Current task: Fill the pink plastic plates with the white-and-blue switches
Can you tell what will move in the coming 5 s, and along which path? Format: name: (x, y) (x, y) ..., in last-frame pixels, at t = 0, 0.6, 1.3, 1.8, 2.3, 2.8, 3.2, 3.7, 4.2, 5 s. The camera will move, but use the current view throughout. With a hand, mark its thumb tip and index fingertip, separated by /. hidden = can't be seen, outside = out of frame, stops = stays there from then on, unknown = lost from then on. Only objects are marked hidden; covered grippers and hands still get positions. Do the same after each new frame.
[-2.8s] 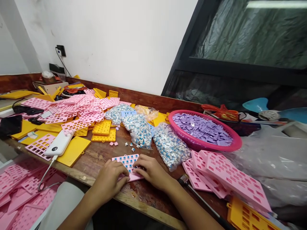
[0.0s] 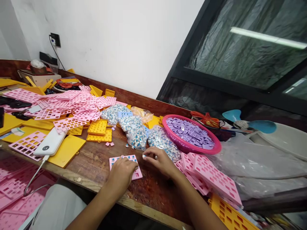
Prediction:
pink plastic plate: (125, 168) (124, 169) (124, 168) (124, 167) (124, 171) (135, 163) (108, 166) (94, 155) stops
pink plastic plate: (217, 178) (217, 178) (217, 178) (217, 178) (217, 178) (217, 178) (217, 178) (210, 172) (135, 177) (132, 177)
left hand: (134, 167)/(138, 169) (135, 171)/(137, 173) (134, 170)/(135, 172) (135, 173)/(135, 174) (125, 185)/(127, 157) (134, 178)/(132, 151) (106, 174)/(106, 153) (104, 164)/(103, 147) (111, 159)/(109, 145) (126, 154)/(126, 152)
right hand: (142, 158)/(141, 157) (138, 177)/(136, 176) (137, 175)/(136, 174) (137, 176)/(137, 177) (140, 175)/(138, 175) (143, 167)/(138, 163) (156, 161)/(154, 153) (216, 181)/(211, 169) (134, 191)/(131, 174) (137, 153)/(136, 152)

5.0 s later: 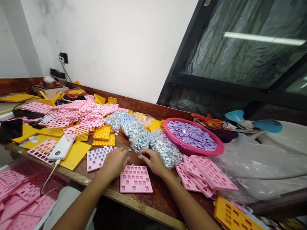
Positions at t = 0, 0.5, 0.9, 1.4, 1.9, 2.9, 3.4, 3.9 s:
left hand: (129, 156)/(129, 155) (132, 150)/(131, 149) (123, 164)/(126, 167) (124, 164)/(129, 165) (124, 163)/(126, 166) (134, 143)/(136, 140) (135, 144)/(134, 140) unknown
right hand: (139, 156)/(138, 155) (136, 168)/(134, 167) (134, 167)/(131, 166) (128, 165)/(127, 167) (128, 166)/(128, 167) (144, 151)/(147, 144) (145, 152)/(145, 144) (146, 149)/(146, 146)

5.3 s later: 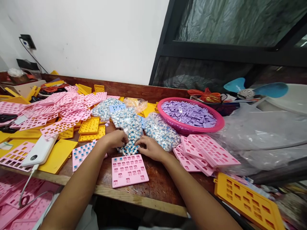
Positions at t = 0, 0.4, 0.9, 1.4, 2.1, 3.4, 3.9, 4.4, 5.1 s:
left hand: (121, 144)/(128, 144) (123, 142)/(129, 143) (120, 153)/(124, 157) (114, 165)/(116, 168) (115, 164)/(120, 163) (116, 154)/(124, 149) (116, 154)/(122, 156) (122, 163)/(130, 162) (122, 165)/(129, 164)
right hand: (140, 148)/(135, 146) (137, 150)/(131, 148) (129, 163)/(128, 160) (125, 162)/(124, 158) (123, 158)/(122, 158) (128, 152)/(126, 149) (134, 152)/(133, 149) (134, 160)/(130, 160) (133, 161)/(130, 161)

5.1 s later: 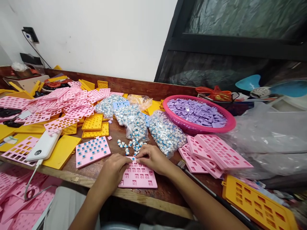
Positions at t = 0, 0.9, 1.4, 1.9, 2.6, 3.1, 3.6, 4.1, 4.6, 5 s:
pink plastic plate: (137, 173) (137, 173) (138, 173) (137, 173) (137, 173) (136, 172) (136, 173) (137, 175) (133, 171) (130, 170)
left hand: (127, 164)/(133, 164) (127, 164)/(131, 164) (126, 163)/(129, 167) (128, 163)/(130, 165) (128, 161)/(129, 164) (125, 153)/(134, 155) (124, 151)/(127, 151) (131, 169)/(134, 167) (128, 162)/(131, 163) (124, 160)/(127, 163)
right hand: (137, 160)/(135, 160) (137, 154)/(131, 150) (141, 149)/(140, 149) (145, 155)/(141, 153) (143, 163)/(141, 161) (143, 164)/(141, 161) (142, 162)/(141, 159) (140, 154)/(137, 153) (143, 150)/(139, 149) (141, 153)/(141, 154)

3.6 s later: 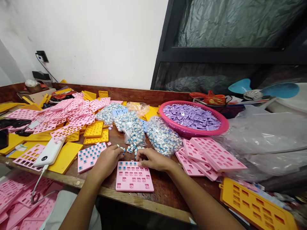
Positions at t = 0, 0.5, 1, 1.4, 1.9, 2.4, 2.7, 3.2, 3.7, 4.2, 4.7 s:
pink plastic plate: (134, 176) (134, 178) (130, 174) (127, 173) (127, 173) (127, 174) (127, 174) (127, 174) (125, 173) (127, 174) (129, 173)
left hand: (122, 154)/(125, 155) (128, 172)/(132, 170) (126, 165)/(129, 166) (122, 163)/(124, 167) (123, 160)/(124, 161) (118, 156)/(125, 154) (118, 155)/(123, 156) (117, 155)/(121, 152) (113, 168)/(117, 170) (114, 168)/(118, 170) (117, 168)/(119, 170)
right hand: (139, 166)/(138, 162) (137, 158)/(134, 157) (139, 153)/(136, 153) (138, 156)/(138, 157) (139, 157)/(137, 156) (139, 162)/(138, 163) (139, 162)/(139, 163) (137, 162)/(138, 164) (134, 153)/(132, 151) (134, 153)/(131, 154) (132, 154)/(130, 153)

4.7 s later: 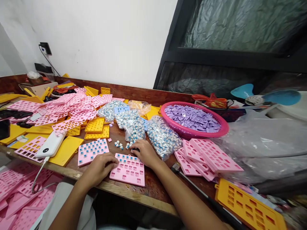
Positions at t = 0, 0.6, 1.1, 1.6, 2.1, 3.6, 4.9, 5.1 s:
left hand: (117, 163)/(119, 166) (116, 164)/(120, 165) (117, 163)/(120, 164) (121, 174)/(120, 168) (118, 150)/(125, 148) (123, 164)/(124, 166) (125, 164)/(126, 165) (125, 165)/(126, 166)
right hand: (132, 151)/(130, 150) (128, 163)/(126, 164) (129, 161)/(129, 163) (132, 156)/(130, 156) (138, 152)/(136, 150) (133, 158)/(130, 156) (135, 159)/(133, 160) (135, 159)/(134, 161)

